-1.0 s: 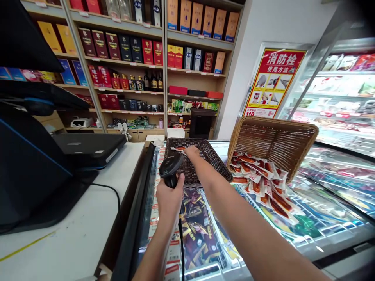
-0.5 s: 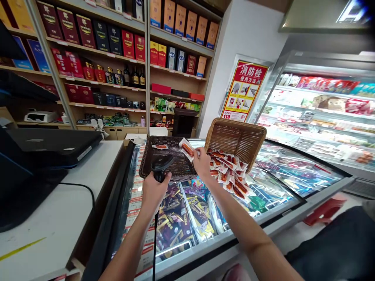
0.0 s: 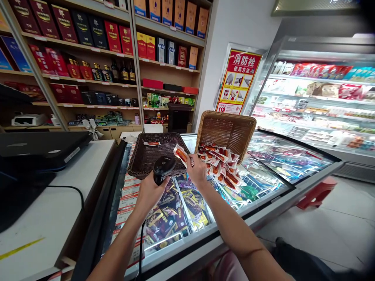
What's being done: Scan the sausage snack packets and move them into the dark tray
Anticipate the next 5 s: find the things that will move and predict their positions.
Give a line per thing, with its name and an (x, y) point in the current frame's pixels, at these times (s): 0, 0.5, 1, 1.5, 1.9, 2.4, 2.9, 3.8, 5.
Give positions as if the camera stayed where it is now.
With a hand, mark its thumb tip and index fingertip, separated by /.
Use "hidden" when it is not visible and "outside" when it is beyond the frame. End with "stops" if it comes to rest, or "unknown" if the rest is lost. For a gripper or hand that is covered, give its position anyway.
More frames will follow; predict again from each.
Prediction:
black barcode scanner: (163, 169) (162, 167) (119, 163) (116, 166) (123, 167) (143, 165) (165, 169) (145, 163) (116, 186)
sausage snack packet: (182, 155) (193, 150) (212, 150) hidden hidden hidden hidden hidden hidden
sausage snack packet: (152, 144) (152, 144) (152, 144) (152, 144) (151, 147) (185, 158) (188, 157) (222, 147) hidden
left hand: (167, 178)/(162, 179) (168, 175)/(161, 178) (138, 162)/(129, 168) (132, 163)/(124, 170) (137, 165)/(129, 171) (157, 167)/(149, 172) (172, 182)/(160, 178) (161, 166)/(150, 171) (108, 181)/(122, 183)
right hand: (188, 157)/(186, 158) (198, 152)/(196, 153) (212, 150)/(213, 144) (150, 148)/(151, 145) (153, 146)/(150, 146) (189, 166)/(182, 164) (193, 165)/(187, 165) (221, 155)/(220, 145) (180, 170)/(179, 165)

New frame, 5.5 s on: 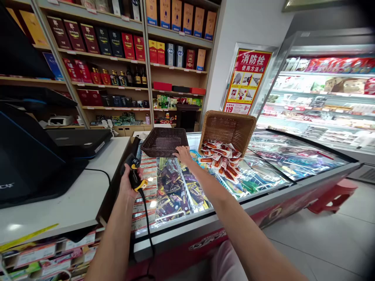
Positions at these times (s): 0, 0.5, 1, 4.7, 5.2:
black barcode scanner: (132, 169) (137, 168) (142, 167) (145, 160) (146, 161)
dark wicker tray: (166, 142) (167, 119) (323, 102) (277, 157) (236, 152)
right hand: (174, 153)/(175, 151) (186, 139)/(189, 135) (315, 131)/(324, 131) (256, 159)/(262, 162) (244, 166)/(248, 170)

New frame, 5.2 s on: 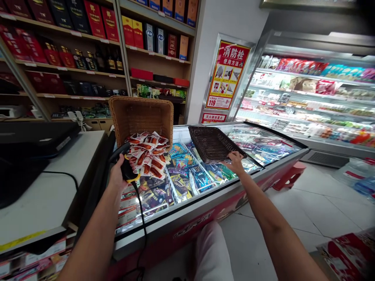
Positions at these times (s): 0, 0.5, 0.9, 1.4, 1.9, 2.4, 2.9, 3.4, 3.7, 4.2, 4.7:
black barcode scanner: (122, 159) (124, 159) (125, 160) (127, 160) (139, 157) (148, 158) (118, 156) (102, 160) (109, 160) (137, 155) (142, 156)
sausage snack packet: hidden hidden (160, 161) (166, 157) (173, 146) (175, 144) (195, 150) (212, 155) stops
sausage snack packet: hidden hidden hidden hidden hidden hidden hidden (156, 170) (166, 160) (176, 144) (174, 144)
right hand: (222, 157)/(226, 160) (174, 152)/(177, 155) (158, 165)/(166, 168) (167, 156)/(170, 157) (175, 147)/(179, 148) (178, 146)/(182, 146) (211, 147)/(211, 145) (150, 178)/(160, 175) (166, 164)/(170, 160) (177, 146)/(179, 146) (176, 147)/(178, 146)

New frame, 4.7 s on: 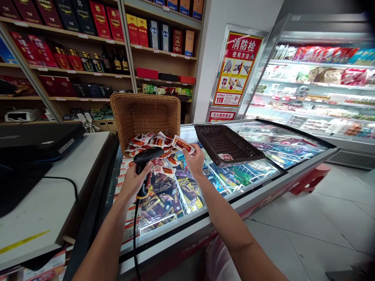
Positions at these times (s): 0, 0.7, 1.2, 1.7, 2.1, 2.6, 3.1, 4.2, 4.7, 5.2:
black barcode scanner: (146, 159) (147, 160) (147, 159) (125, 159) (108, 159) (120, 160) (122, 161) (146, 159) (147, 158) (117, 159)
sausage snack packet: (183, 145) (182, 146) (183, 146) (228, 143) (233, 152) stops
sausage snack packet: hidden hidden hidden hidden (167, 172) (167, 172) (177, 164) (182, 147) (183, 147) (226, 141)
right hand: (184, 149)/(187, 147) (183, 149)/(186, 148) (183, 149)/(185, 147) (224, 144)/(228, 139) (168, 165)/(172, 161) (171, 168)/(173, 165) (179, 169)/(179, 163) (183, 151)/(185, 148) (184, 151)/(185, 148) (224, 143)/(227, 141)

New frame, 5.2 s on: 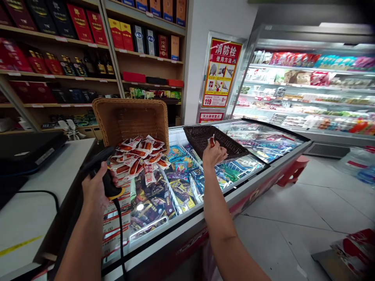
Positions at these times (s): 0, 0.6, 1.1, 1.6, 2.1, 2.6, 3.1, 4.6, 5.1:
black barcode scanner: (101, 166) (108, 168) (111, 166) (122, 164) (129, 164) (132, 165) (135, 165) (138, 165) (70, 176)
sausage snack packet: (212, 141) (214, 155) (214, 155) (214, 155) (214, 155) (214, 155) (214, 155) (214, 155) hidden
sausage snack packet: hidden (162, 165) (174, 155) (171, 151) (170, 151) (169, 150) (169, 150) (175, 147) hidden
left hand: (113, 161)/(109, 168) (121, 162)/(115, 170) (122, 162)/(117, 172) (134, 165)/(129, 173) (140, 167)/(132, 174) (143, 169)/(136, 179) (144, 172)/(136, 181) (148, 174)/(137, 182) (84, 166)/(84, 176)
right hand: (210, 143)/(213, 141) (161, 167)/(165, 165) (176, 152)/(177, 153) (173, 152)/(176, 149) (172, 153)/(174, 149) (172, 152)/(175, 149) (172, 153)/(175, 149) (178, 151)/(179, 147) (200, 146)/(201, 143)

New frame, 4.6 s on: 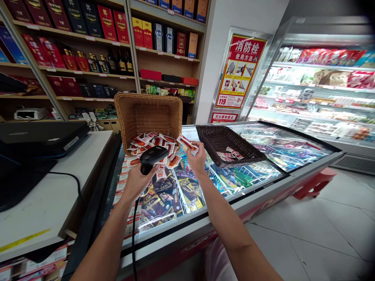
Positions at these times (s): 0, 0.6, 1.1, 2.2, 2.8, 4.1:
black barcode scanner: (152, 158) (92, 162) hidden (132, 155) (149, 159) (121, 157)
sausage snack packet: (174, 162) (174, 162) (174, 162) (179, 149) (177, 147) (212, 139)
left hand: (160, 168)/(150, 174) (104, 154)/(104, 163) unknown
right hand: (190, 149)/(192, 144) (213, 145)/(215, 143) (169, 166)/(177, 156) (177, 153)/(181, 148) (178, 151)/(183, 150) (211, 142)/(215, 141)

